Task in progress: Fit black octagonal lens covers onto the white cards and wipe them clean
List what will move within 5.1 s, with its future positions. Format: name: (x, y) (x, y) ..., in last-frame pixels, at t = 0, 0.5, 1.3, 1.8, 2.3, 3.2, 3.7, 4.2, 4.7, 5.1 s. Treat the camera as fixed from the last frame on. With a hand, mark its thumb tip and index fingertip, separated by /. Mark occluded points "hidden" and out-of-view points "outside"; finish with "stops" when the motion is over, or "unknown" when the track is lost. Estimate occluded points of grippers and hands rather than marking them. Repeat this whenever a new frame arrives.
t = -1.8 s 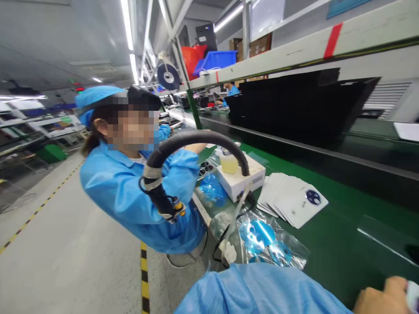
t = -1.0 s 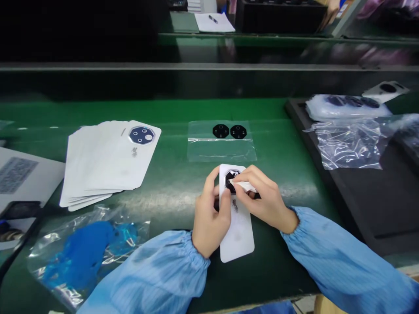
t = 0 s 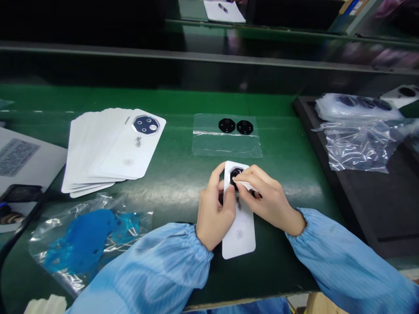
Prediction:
white phone back card: (238, 212) (237, 210) (236, 206) (236, 206) (234, 205) (246, 210) (244, 204) (241, 205) (244, 208) (249, 212)
white wiping cloth: (246, 186) (248, 184) (254, 186) (249, 189) (252, 189) (278, 186) (272, 192) (257, 199) (274, 188) (262, 197)
left hand: (233, 185)/(229, 163) (233, 184)/(228, 162) (231, 180)/(221, 160) (235, 181)/(223, 161) (234, 180)/(223, 161) (238, 182)/(230, 159) (238, 184)/(230, 160) (239, 186)/(231, 161) (239, 185)/(233, 161) (245, 195)/(246, 167)
right hand: (241, 185)/(233, 183) (242, 183)/(235, 182) (246, 185)/(241, 183) (242, 189)/(235, 187) (243, 188)/(238, 187) (262, 182)/(261, 181) (257, 188)/(253, 185) (251, 196)/(241, 191) (258, 183)/(254, 183) (253, 188)/(248, 186)

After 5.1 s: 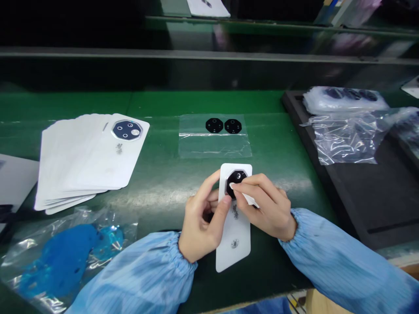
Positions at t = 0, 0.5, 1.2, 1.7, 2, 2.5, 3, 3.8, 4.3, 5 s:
white phone back card: (234, 217) (232, 217) (236, 219) (236, 221) (233, 223) (231, 221) (232, 227) (238, 241) stops
white wiping cloth: (249, 199) (247, 198) (281, 201) (279, 201) (273, 201) (252, 207) (267, 202) (291, 212) stops
left hand: (231, 198)/(231, 169) (229, 197)/(227, 168) (227, 193)/(216, 158) (227, 193)/(215, 158) (225, 192)/(214, 158) (225, 195)/(216, 161) (224, 197)/(213, 162) (225, 203)/(212, 167) stops
right hand: (240, 190)/(235, 189) (239, 192)/(233, 192) (263, 190)/(261, 188) (263, 190)/(260, 188) (256, 192)/(251, 190) (244, 198)/(235, 199) (250, 199)/(244, 200) (266, 207)/(266, 208) (266, 205)/(266, 206) (267, 204)/(265, 204)

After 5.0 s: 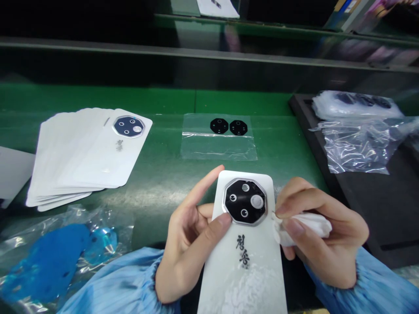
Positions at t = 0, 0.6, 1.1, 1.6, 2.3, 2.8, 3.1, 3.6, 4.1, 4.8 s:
white phone back card: (243, 251) (242, 247) (244, 245) (244, 245) (245, 247) (240, 222) stops
white wiping cloth: (306, 227) (306, 232) (312, 244) (310, 240) (307, 235) (281, 167) (270, 138) (258, 139) stops
clear plastic sheet: (219, 137) (219, 137) (219, 137) (219, 137) (219, 137) (219, 137) (219, 137) (233, 139) (235, 132) (230, 141)
left hand: (231, 209)/(217, 169) (232, 211)/(211, 163) (232, 214)/(213, 164) (232, 216)/(220, 169) (236, 213)/(216, 166) (226, 198)/(221, 173) (223, 138)/(215, 129) (222, 122)/(214, 118) (227, 125)/(216, 117) (222, 124)/(215, 121)
right hand: (278, 216)/(278, 217) (278, 218)/(276, 225) (279, 226)/(278, 231) unknown

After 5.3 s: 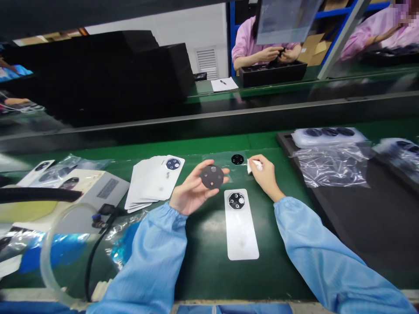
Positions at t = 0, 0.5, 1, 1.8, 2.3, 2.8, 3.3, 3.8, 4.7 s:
black octagonal lens cover: (211, 177) (209, 200) (207, 203) (214, 194) (233, 198) (236, 197) (237, 197) (238, 198) (240, 199)
left hand: (205, 177)/(213, 161) (199, 198)/(211, 186) (197, 202)/(211, 188) (209, 199)/(220, 179) (234, 208)/(236, 190) (236, 207)/(239, 189) (237, 206)/(241, 190) (236, 207)/(241, 191) (239, 208)/(246, 192)
right hand: (250, 161)/(249, 163) (248, 162)/(247, 163) (248, 162)/(247, 163) (250, 163)/(249, 163) (245, 232)/(239, 233) (245, 230)/(240, 234) (246, 230)/(240, 234) (246, 230)/(242, 235) (245, 231)/(244, 237)

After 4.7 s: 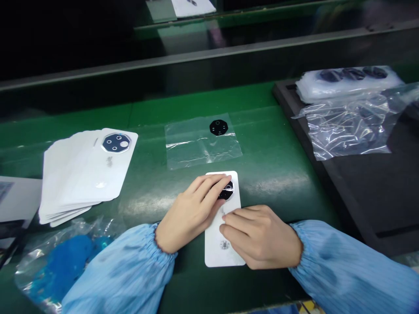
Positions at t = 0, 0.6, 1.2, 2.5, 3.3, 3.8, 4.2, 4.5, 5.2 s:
left hand: (223, 201)/(232, 178) (222, 198)/(228, 173) (221, 197)/(222, 164) (220, 196)/(223, 161) (221, 196)/(225, 164) (220, 195)/(225, 164) (220, 196)/(224, 163) (220, 196)/(224, 162) (219, 206)/(214, 163)
right hand: (233, 233)/(231, 239) (245, 193)/(238, 194) (243, 189)/(239, 189) (242, 189)/(237, 189) (242, 188)/(238, 187) (243, 188)/(238, 186) (243, 187)/(237, 185) (243, 189)/(236, 187) (237, 212)/(223, 212)

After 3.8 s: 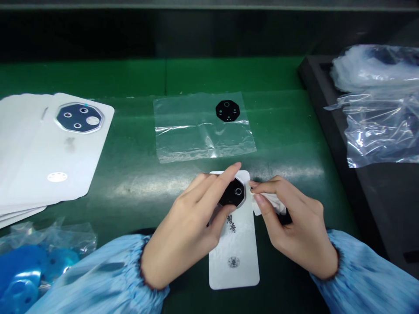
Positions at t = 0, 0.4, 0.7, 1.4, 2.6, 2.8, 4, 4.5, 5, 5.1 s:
white phone back card: (232, 230) (232, 230) (232, 230) (232, 230) (226, 240) (222, 256) outside outside outside outside
black octagonal lens cover: (232, 193) (233, 193) (234, 194) (229, 191) (224, 210) (225, 224) (230, 308) (234, 307) (231, 276) (230, 274)
white wiping cloth: (270, 203) (269, 202) (267, 203) hidden (276, 223) (271, 220) (291, 296) (286, 284) (294, 265) (294, 264)
left hand: (228, 203)/(240, 165) (229, 204)/(240, 164) (229, 205)/(240, 162) (226, 217)/(224, 163) (203, 220)/(204, 237) (204, 230)/(197, 254) (212, 285)/outside (215, 279)/outside (200, 250)/(199, 275) (200, 249)/(200, 273)
right hand: (259, 196)/(253, 195) (260, 196)/(253, 194) (259, 198)/(252, 196) (248, 225)/(230, 224) (244, 222)/(259, 227) (243, 224)/(251, 225) (235, 286)/(245, 312) (236, 278)/(257, 301) (259, 258)/(260, 268) (261, 262)/(260, 272)

